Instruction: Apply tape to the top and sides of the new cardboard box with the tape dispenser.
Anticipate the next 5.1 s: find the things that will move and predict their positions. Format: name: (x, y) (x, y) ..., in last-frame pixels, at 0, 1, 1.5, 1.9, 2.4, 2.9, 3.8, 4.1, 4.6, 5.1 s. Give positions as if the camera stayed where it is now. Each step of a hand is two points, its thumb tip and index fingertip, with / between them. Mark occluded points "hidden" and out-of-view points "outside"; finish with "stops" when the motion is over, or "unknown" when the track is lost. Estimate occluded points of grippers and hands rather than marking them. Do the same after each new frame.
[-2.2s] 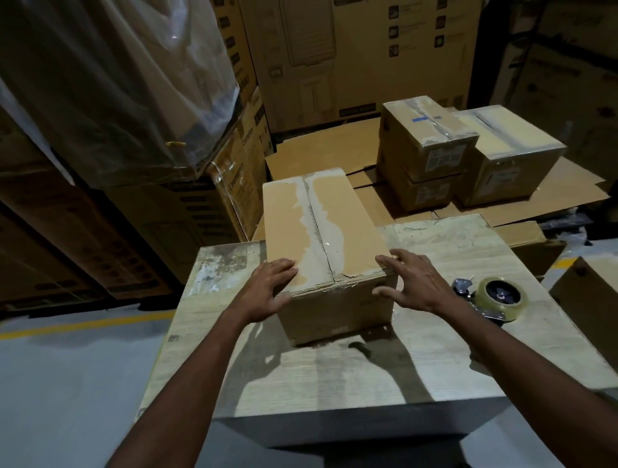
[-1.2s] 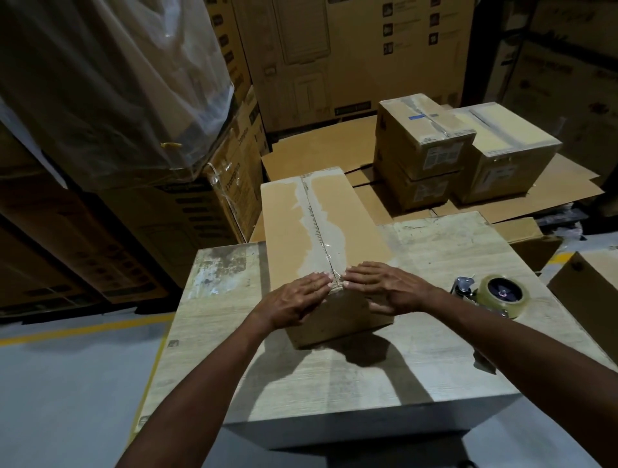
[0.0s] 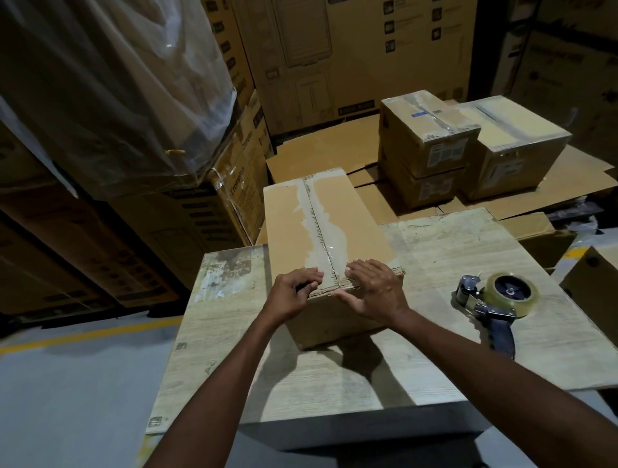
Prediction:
handheld tape dispenser with clear tape roll: (496, 305) (496, 305) (496, 305) (503, 309) (510, 304) (500, 275) (378, 216) (350, 206) (328, 192) (330, 193)
left hand: (312, 285)/(319, 279) (323, 292)/(311, 276) (425, 260)/(381, 245) (404, 273)/(377, 249) (416, 279)/(384, 254) (321, 287)/(314, 279) (341, 276)/(312, 241) (317, 279)/(295, 263) (286, 251)/(280, 238) (291, 238)/(303, 242)
right hand: (336, 290)/(349, 275) (418, 306)/(414, 281) (537, 321)/(528, 333) (505, 311)/(481, 324) (507, 302)/(483, 311) (499, 275)/(489, 300) (386, 214)/(387, 257) (361, 200)/(363, 243) (344, 183)/(354, 231) (348, 188)/(358, 233)

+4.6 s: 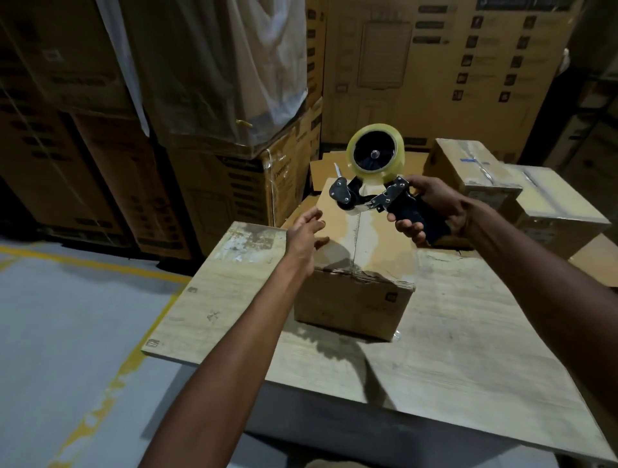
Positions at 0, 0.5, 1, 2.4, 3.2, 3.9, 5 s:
handheld tape dispenser with clear tape roll: (379, 183) (380, 185) (377, 186) (371, 210) (353, 243) (351, 245) (350, 249)
left hand: (323, 225)/(320, 215) (331, 215)/(339, 224) (351, 234)/(354, 243) (325, 245)/(332, 247) (290, 252)/(284, 267) (291, 254)/(288, 266) (294, 292)/(300, 261)
right hand: (395, 179)/(390, 222) (395, 186)/(392, 226) (391, 186)/(388, 228) (390, 205)/(390, 248) (370, 239)/(377, 274) stops

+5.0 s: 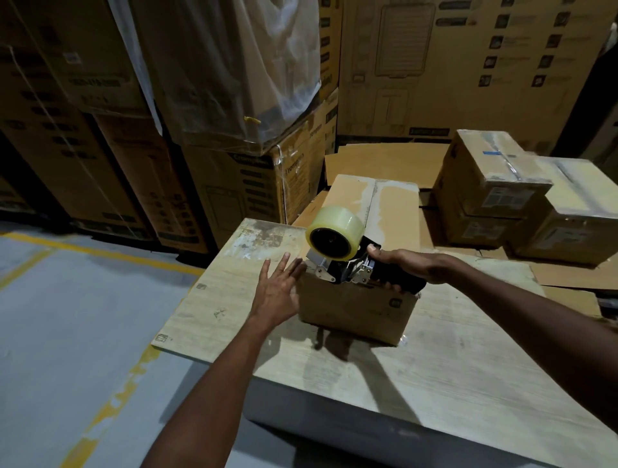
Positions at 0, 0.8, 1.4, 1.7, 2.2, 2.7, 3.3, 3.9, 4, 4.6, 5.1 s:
handheld tape dispenser with clear tape roll: (350, 253) (428, 267) (433, 266) (453, 273) (501, 302) (486, 312) (504, 344) (512, 350) (508, 351) (500, 349) (500, 349)
left hand: (295, 294)/(302, 263) (306, 295)/(302, 260) (358, 274)/(340, 257) (364, 273)/(338, 261) (385, 283)/(343, 260) (392, 284)/(346, 267) (385, 283)/(344, 264) (386, 283)/(343, 263) (387, 283)/(344, 263) (393, 283)/(379, 259) (399, 283)/(408, 270)
right hand: (369, 247)/(381, 283) (454, 262)/(456, 301) (457, 263)/(457, 303) (476, 269)/(477, 310) (527, 305)/(505, 345) (501, 319)/(487, 358) (507, 349)/(488, 378) (518, 358)/(488, 365) (515, 359)/(477, 367) (460, 332)/(455, 319) (426, 298)/(429, 281)

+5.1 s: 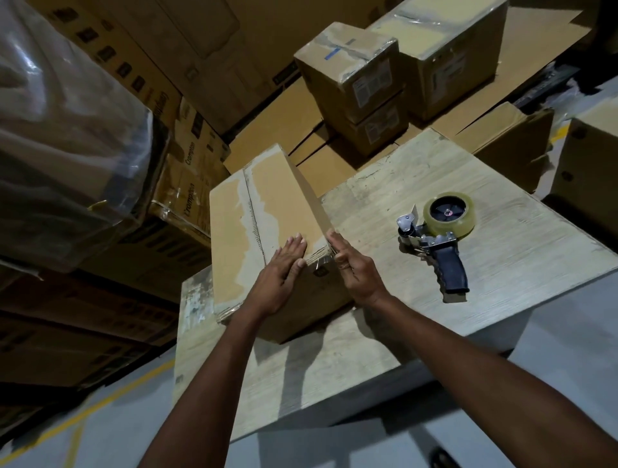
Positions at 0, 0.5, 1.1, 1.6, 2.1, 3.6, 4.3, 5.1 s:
left hand: (301, 261)/(304, 239) (298, 264)/(303, 241) (299, 264)/(304, 241) (297, 265)/(303, 242) (268, 284)/(263, 259) (259, 294)/(256, 266) (254, 297)/(255, 272) (237, 310)/(233, 288)
right hand: (333, 253)/(328, 233) (338, 265)/(331, 234) (324, 253)/(336, 268) (325, 259)/(337, 265) (335, 252)/(337, 245) (315, 265)/(304, 245) (311, 275)/(285, 262) (269, 285)/(264, 273)

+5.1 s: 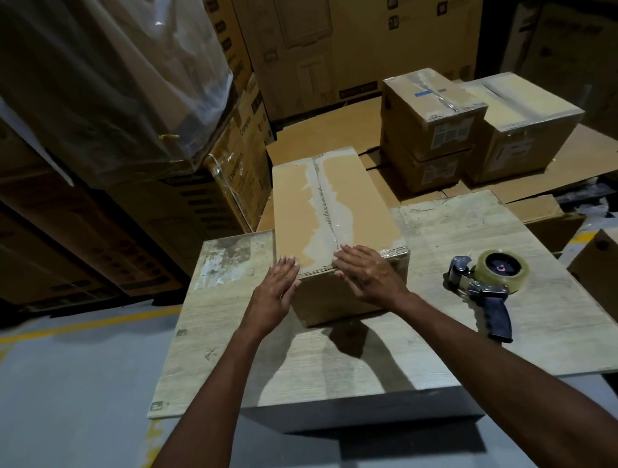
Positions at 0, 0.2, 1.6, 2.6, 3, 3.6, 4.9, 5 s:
brown cardboard box with torn white centre seam: (334, 234) (334, 234) (334, 234) (334, 234) (334, 234) (336, 236) (326, 281) (327, 280)
left hand: (296, 284)/(298, 263) (295, 285)/(296, 263) (314, 275)/(263, 258) (291, 289)/(286, 283) (303, 294)/(302, 281) (305, 260)/(289, 253) (277, 249)/(253, 264) (287, 250)/(260, 254)
right hand: (340, 272)/(334, 260) (322, 282)/(311, 269) (359, 270)/(353, 258) (358, 270)/(353, 259) (359, 271)/(353, 260) (385, 242)/(396, 227) (377, 248)/(391, 253) (372, 247)/(386, 237)

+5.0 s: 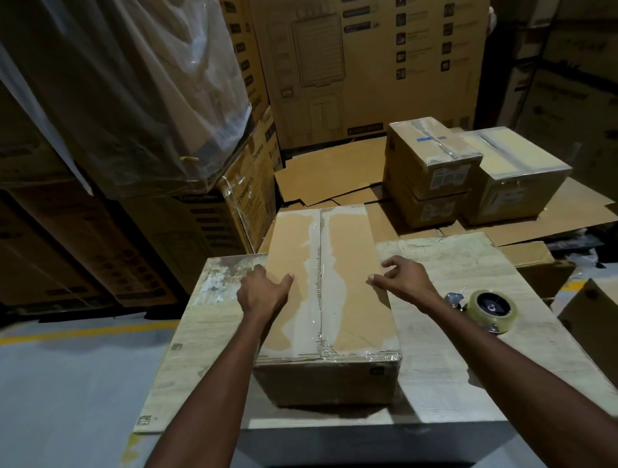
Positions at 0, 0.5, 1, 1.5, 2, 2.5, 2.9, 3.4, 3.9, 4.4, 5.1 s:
brown cardboard box with torn white centre seam: (325, 305) (303, 309) (298, 307) (302, 310) (306, 311) (305, 314) (305, 312) (315, 303) (411, 216) (594, 185) outside
left hand: (291, 273)/(265, 275) (295, 262)/(267, 258) (302, 262)/(267, 253) (306, 267)/(276, 250) (311, 269)/(281, 251) (303, 266)/(272, 248) (292, 272)/(264, 253) (300, 275)/(277, 258) (406, 187)/(361, 173) (609, 140)/(539, 156) outside/(589, 107)
right hand: (370, 276)/(383, 268) (351, 290)/(361, 297) (364, 222)/(373, 211) (371, 221)/(377, 225) (389, 225)/(392, 235) (351, 270)/(379, 253) (330, 302)/(355, 278) (354, 283)/(382, 276) (475, 190)/(478, 176) outside outside

